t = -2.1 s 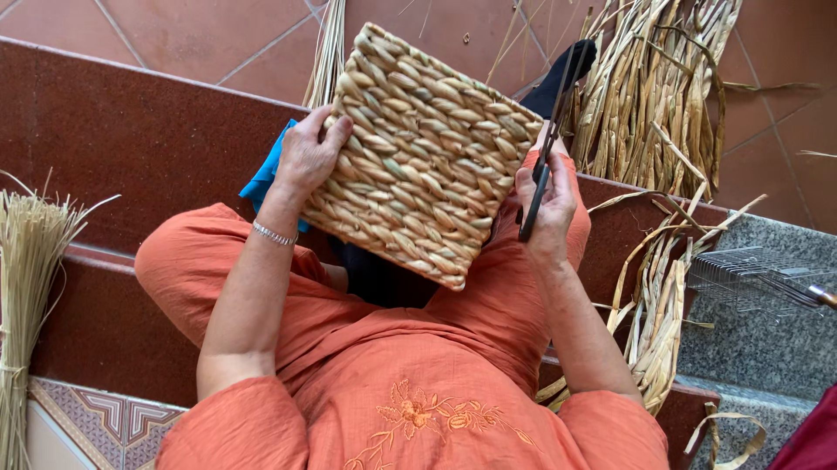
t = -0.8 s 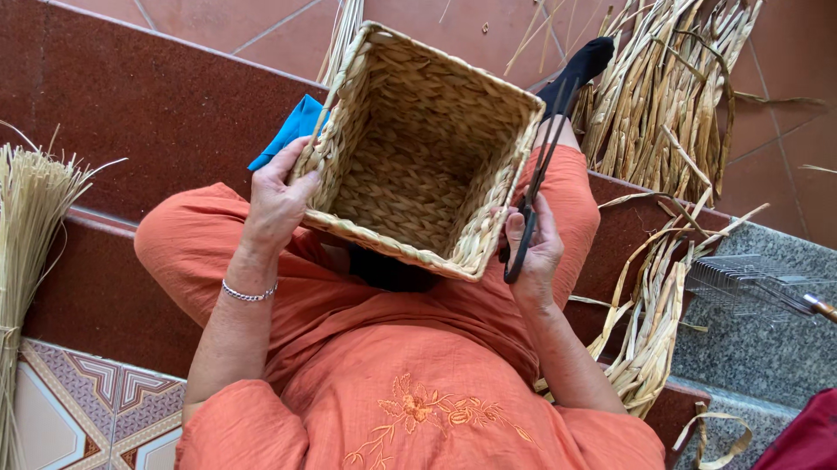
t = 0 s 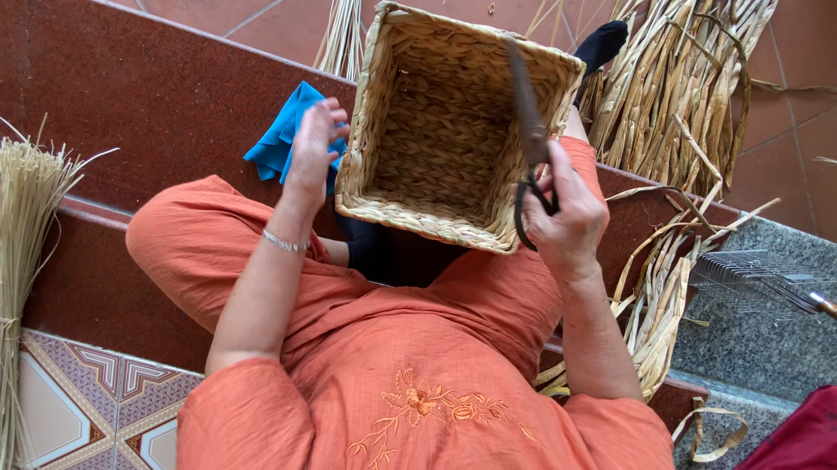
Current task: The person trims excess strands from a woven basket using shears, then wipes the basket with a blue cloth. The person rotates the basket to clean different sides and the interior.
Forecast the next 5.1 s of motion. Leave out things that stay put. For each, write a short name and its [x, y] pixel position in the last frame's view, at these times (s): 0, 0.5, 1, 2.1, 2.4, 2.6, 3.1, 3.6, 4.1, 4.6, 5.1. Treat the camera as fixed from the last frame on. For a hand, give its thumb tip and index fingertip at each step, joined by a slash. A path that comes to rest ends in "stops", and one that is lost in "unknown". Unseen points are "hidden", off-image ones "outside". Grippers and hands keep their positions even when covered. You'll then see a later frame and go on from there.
woven square basket: [452, 128] [460, 143] [460, 152] [461, 154] [459, 153] [459, 153] [467, 153] [465, 154] [462, 126] stops
black-handled shears: [534, 146] [441, 127] [431, 124] [408, 120] [415, 124] [425, 127] [415, 126] [461, 168] [649, 226] [609, 242] hidden
left hand: [328, 115]/[335, 107] [354, 66]/[384, 76] [370, 58]/[409, 72] [382, 84]/[400, 99] [383, 77]/[405, 94] [387, 73]/[411, 89] [390, 75]/[413, 93] [366, 67]/[381, 74] [432, 99]/[435, 94] [555, 206]/[529, 179] [331, 64]/[316, 43]
right hand: [525, 188]/[552, 145] [448, 148]/[454, 125] [442, 142]/[441, 117] [413, 136]/[419, 125] [430, 146]/[429, 131] [427, 143]/[434, 124] [423, 141]/[426, 125] [471, 175]/[473, 144] [637, 240]/[652, 230] [592, 250]/[618, 247] [646, 205]/[642, 200]

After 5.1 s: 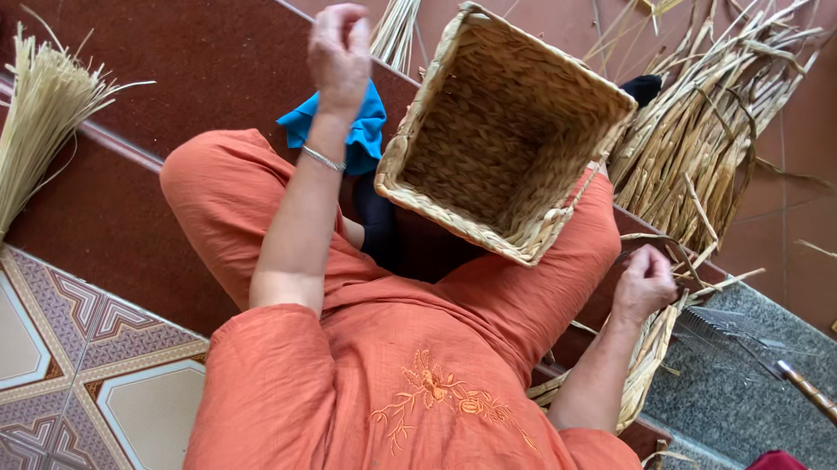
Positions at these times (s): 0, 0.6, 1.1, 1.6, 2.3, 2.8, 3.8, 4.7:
woven square basket: [500, 133] [500, 133] [500, 133] [489, 130] [494, 120] [494, 140] [496, 145] [479, 108]
blue cloth: [343, 131] [323, 70] [416, 117] [371, 171] [393, 94] [507, 252] [540, 308] [478, 199]
left hand: [382, 47]/[373, 24] [323, 79]/[303, 69] [386, 185]/[372, 121] [401, 209]/[382, 162] [401, 199]/[373, 145] [401, 185]/[389, 137] [417, 167]/[398, 130] [458, 121]/[464, 112]
right hand: [641, 250]/[638, 245] [493, 155]/[498, 134] [416, 110]/[474, 31] [381, 194]/[361, 156] [412, 120]/[380, 91] [505, 278]/[483, 260] [551, 294]/[564, 260] [485, 233]/[494, 204]

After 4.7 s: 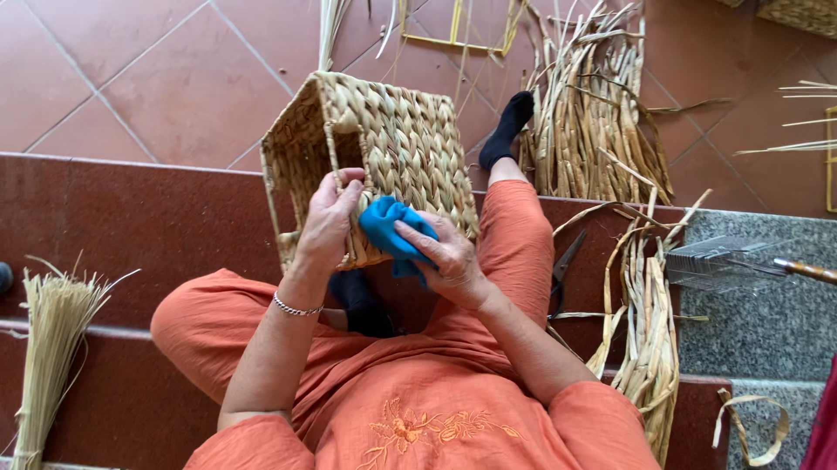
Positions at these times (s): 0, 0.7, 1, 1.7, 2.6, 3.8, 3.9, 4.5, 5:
woven square basket: [373, 167] [346, 175] [334, 175] [345, 187] [382, 218] [366, 181] [371, 185] [338, 179] [333, 184]
blue cloth: [396, 232] [375, 126] [379, 240] [413, 206] [459, 241] [401, 188] [403, 138] [418, 245] [379, 110]
left hand: [357, 182]/[364, 175] [299, 204]/[292, 174] [271, 201]/[264, 175] [286, 214]/[277, 187] [332, 230]/[326, 195] [341, 240]/[343, 201] [340, 246]/[341, 206] [273, 204]/[293, 195] [276, 212]/[293, 200]
right hand: [416, 257]/[404, 229] [370, 150]/[364, 104] [397, 252]/[367, 239] [429, 222]/[408, 203] [462, 255]/[452, 230] [419, 207]/[403, 186] [416, 159]/[405, 136] [430, 253]/[408, 236] [384, 119]/[373, 96]

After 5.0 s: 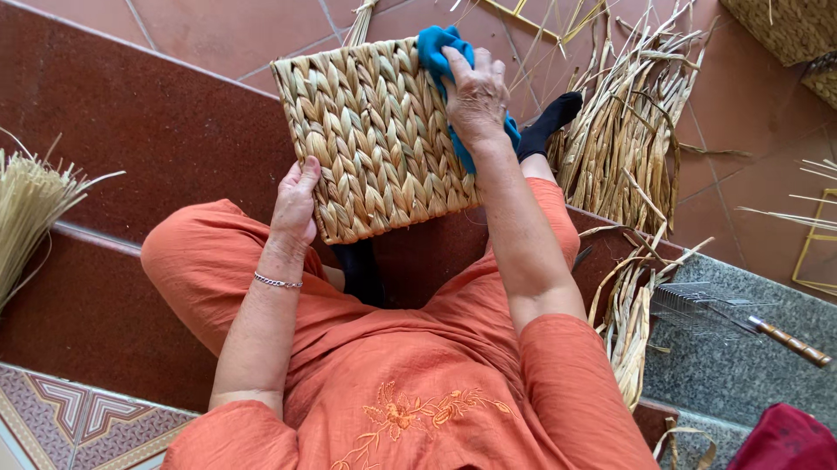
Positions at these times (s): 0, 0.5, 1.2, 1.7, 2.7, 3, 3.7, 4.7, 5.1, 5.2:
woven square basket: [377, 141] [372, 141] [356, 145] [365, 166] [373, 161] [394, 161] [435, 180] [439, 176] [436, 175] [428, 183]
blue cloth: [449, 72] [466, 203] [292, 137] [303, 124] [437, 174] [440, 248] [497, 159] [453, 187] [432, 276] [460, 251]
left hand: [312, 158]/[330, 149] [294, 158]/[332, 149] [266, 155]/[311, 138] [288, 144]/[320, 132] [298, 135]/[317, 128] [317, 130]/[328, 131] [411, 208]/[415, 183] [392, 176]/[407, 166] [381, 159]/[394, 158] [376, 157]/[390, 155]
right hand: [451, 83]/[447, 54] [459, 218]/[447, 194] [317, 161]/[279, 139] [335, 134]/[296, 114] [438, 193]/[429, 169] [452, 266]/[431, 244] [498, 186]/[505, 158] [458, 222]/[450, 196] [451, 291]/[427, 277] [481, 256]/[464, 246]

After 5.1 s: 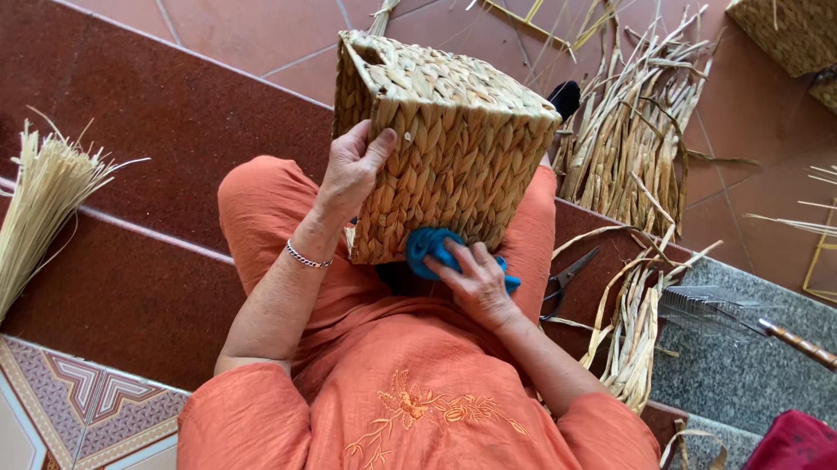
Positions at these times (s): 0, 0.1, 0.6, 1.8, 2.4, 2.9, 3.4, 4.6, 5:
woven square basket: [442, 150] [433, 157] [427, 151] [441, 143] [445, 150] [426, 144] stops
black-handled shears: [560, 282] [560, 282] [560, 282] [560, 282] [562, 281] [578, 241] [433, 172] [424, 192] [435, 204]
blue cloth: [435, 253] [464, 229] [475, 224] [356, 211] [356, 213] [348, 217] stops
left hand: [388, 132]/[401, 133] [383, 129]/[397, 129] [362, 114]/[375, 108] [348, 184]/[352, 160] [365, 185]/[381, 143] [365, 184]/[380, 140] [365, 189]/[377, 147] [364, 185]/[367, 157] [367, 188]/[368, 160]
right hand: [454, 269]/[430, 254] [484, 235]/[468, 222] [474, 241]/[467, 218] [556, 225]/[547, 227] [543, 283]/[561, 284] [558, 241]/[591, 211] [435, 211]/[459, 163] [418, 225]/[445, 181] [426, 225]/[453, 186]

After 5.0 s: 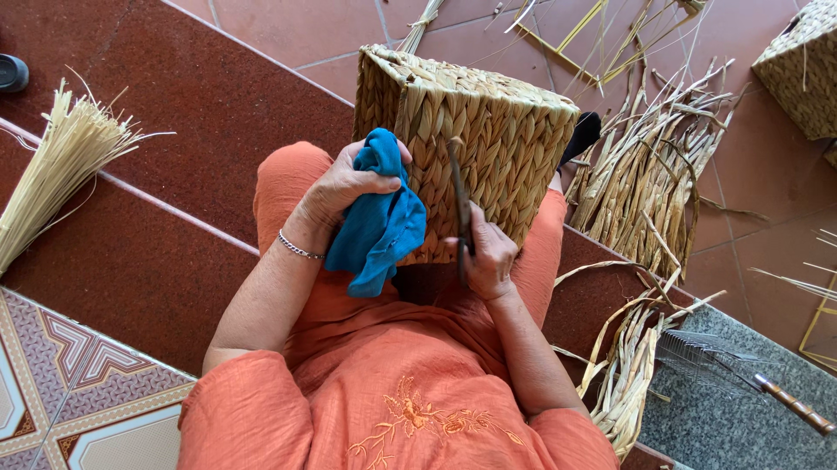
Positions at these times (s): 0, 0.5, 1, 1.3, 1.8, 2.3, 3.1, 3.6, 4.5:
woven square basket: [464, 154] [469, 170] [462, 173] [465, 172] [460, 171] [461, 140] [436, 150] [423, 133] [443, 149]
black-handled shears: [463, 213] [509, 194] [501, 201] [505, 203] [604, 297] [574, 310] [593, 315] stops
blue cloth: [377, 215] [399, 255] [396, 275] [398, 275] [392, 254] [395, 201] [544, 180] [483, 162] [508, 235]
left hand: [401, 187]/[405, 161] [428, 228]/[426, 211] [429, 250]/[427, 231] [429, 251]/[428, 231] [405, 214]/[415, 195] [393, 145]/[407, 119] [396, 123]/[378, 95] [368, 102]/[358, 95] [378, 104]/[396, 113]
right hand: [448, 232]/[480, 198] [502, 239]/[528, 180] [506, 247]/[523, 181] [511, 240]/[524, 191] [594, 289]/[608, 292] [560, 303]/[570, 302] [529, 198]/[559, 160] [478, 194]/[470, 172] [509, 256]/[503, 234]

